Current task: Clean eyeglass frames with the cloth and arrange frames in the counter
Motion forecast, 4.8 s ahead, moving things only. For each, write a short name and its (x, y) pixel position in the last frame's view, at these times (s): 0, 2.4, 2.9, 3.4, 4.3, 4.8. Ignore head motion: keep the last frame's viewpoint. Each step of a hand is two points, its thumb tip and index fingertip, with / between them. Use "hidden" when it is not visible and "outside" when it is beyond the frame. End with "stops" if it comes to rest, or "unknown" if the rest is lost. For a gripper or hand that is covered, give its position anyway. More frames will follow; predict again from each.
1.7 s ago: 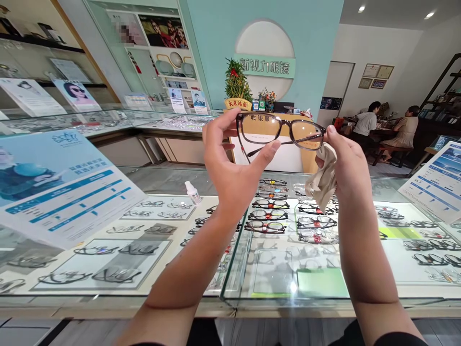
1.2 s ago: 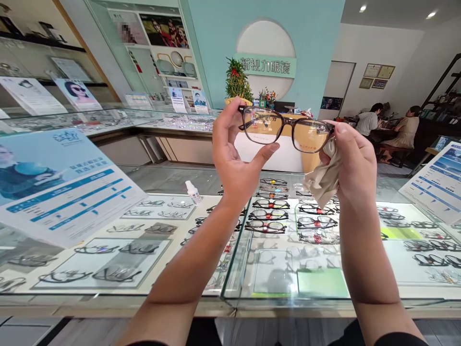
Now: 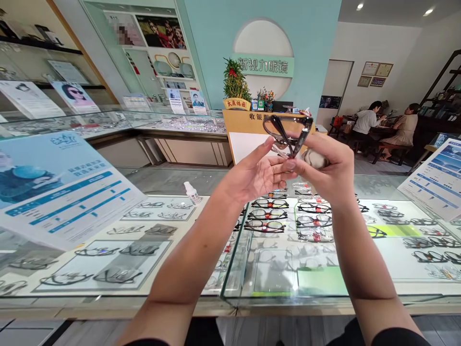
dark-framed eyeglasses: (288, 133) (233, 180) (229, 173) (290, 180) (266, 206) (273, 193)
beige cleaning cloth: (316, 158) hidden hidden hidden (288, 204) (296, 217)
right hand: (278, 158)/(279, 136) (241, 188)/(240, 183) (235, 177)/(238, 176) (293, 184)/(291, 184) (276, 199)/(270, 200) (283, 192)/(282, 193)

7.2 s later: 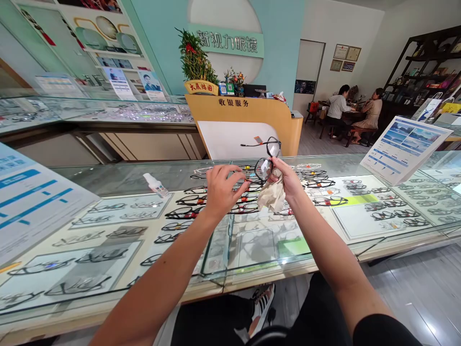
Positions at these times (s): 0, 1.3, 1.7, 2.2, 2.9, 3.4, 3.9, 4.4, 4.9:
dark-framed eyeglasses: (268, 159) (279, 153) (278, 154) (283, 153) (268, 165) (248, 182) (257, 170) stops
beige cleaning cloth: (272, 193) (279, 186) (279, 186) (278, 189) (277, 192) (268, 203) (270, 197) stops
small white spray bottle: (156, 185) hidden (155, 181) (193, 160) (206, 174) (219, 178) (214, 177) (191, 161) (147, 178)
left hand: (246, 178)/(245, 179) (163, 168)/(130, 165) (170, 159)/(167, 169) (201, 149)/(198, 151) (185, 139)/(212, 175) (231, 166)/(231, 184) (214, 158)/(230, 181) (200, 153)/(201, 162) (169, 179)/(152, 176)
right hand: (268, 154)/(268, 160) (279, 152)/(280, 155) (279, 153)/(279, 157) (287, 148)/(280, 151) (269, 162)/(276, 172) (238, 185)/(254, 189) (250, 169)/(264, 178) (254, 168)/(266, 177) (257, 165)/(267, 176)

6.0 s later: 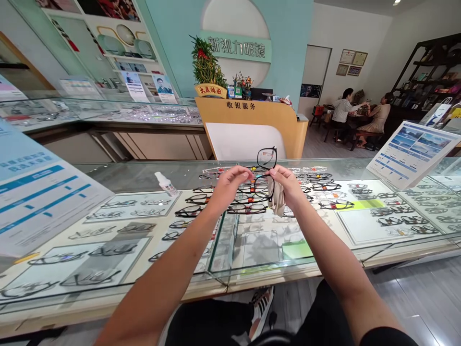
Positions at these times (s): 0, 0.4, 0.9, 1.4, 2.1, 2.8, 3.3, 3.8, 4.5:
dark-framed eyeglasses: (266, 172) (262, 174) (261, 177) (260, 176) (276, 164) (271, 168) (266, 170) stops
beige cleaning cloth: (277, 197) (271, 202) (272, 203) (269, 200) (246, 177) (261, 184) (265, 200) (259, 203) (263, 203)
left hand: (249, 172)/(249, 174) (259, 182)/(263, 178) (259, 184)/(258, 181) (255, 180)/(256, 177) (237, 168)/(236, 171) (268, 190)/(266, 169) (271, 189)/(266, 190) (269, 184)/(256, 175) (273, 195)/(268, 187)
right hand: (269, 169)/(271, 177) (266, 172)/(267, 180) (265, 175)/(266, 181) (265, 174)/(266, 180) (277, 160)/(281, 169) (268, 165)/(274, 173) stops

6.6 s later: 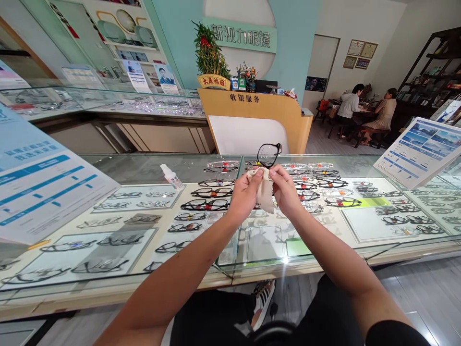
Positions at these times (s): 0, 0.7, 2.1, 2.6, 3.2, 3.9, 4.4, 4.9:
dark-framed eyeglasses: (267, 167) (272, 166) (270, 165) (270, 166) (273, 163) (263, 177) stops
beige cleaning cloth: (264, 188) (271, 192) (269, 192) (264, 193) (262, 188) (248, 180) (248, 185) (252, 184)
left hand: (265, 168)/(262, 178) (281, 188)/(275, 182) (269, 175)/(272, 181) (275, 179)/(270, 173) (258, 164)/(262, 170) (242, 146)/(254, 157) (249, 155)/(255, 162) (261, 171)/(256, 165)
right hand: (268, 168)/(271, 177) (276, 162)/(277, 170) (273, 163)/(274, 170) (271, 165)/(272, 171) (278, 162)/(276, 168) (261, 175)/(264, 180) (257, 180)/(263, 185) (260, 175)/(264, 182)

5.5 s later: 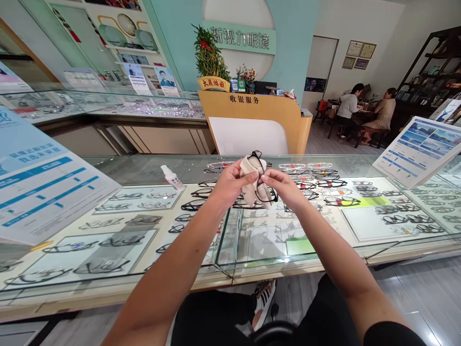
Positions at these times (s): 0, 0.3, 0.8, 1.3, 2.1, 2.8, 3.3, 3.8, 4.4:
dark-framed eyeglasses: (260, 178) (258, 180) (259, 184) (260, 183) (260, 182) (255, 186) (267, 171) (270, 168) (275, 185)
beige cleaning cloth: (251, 182) (249, 188) (246, 186) (250, 185) (249, 186) (247, 185) (258, 188) (269, 196) (295, 208)
left hand: (262, 174)/(256, 168) (261, 171)/(252, 172) (254, 164)/(246, 174) (266, 179)/(256, 171) (252, 161)/(256, 166) (255, 161)/(250, 170) (254, 160)/(252, 169) (278, 186)/(265, 188) (268, 185)/(260, 157)
right hand: (260, 175)/(263, 183) (259, 179)/(261, 187) (253, 183)/(260, 190) (256, 180)/(263, 188) (257, 176)/(262, 185) (251, 183)/(252, 190) (271, 165)/(271, 175) (275, 162)/(273, 171) (274, 177)/(276, 186)

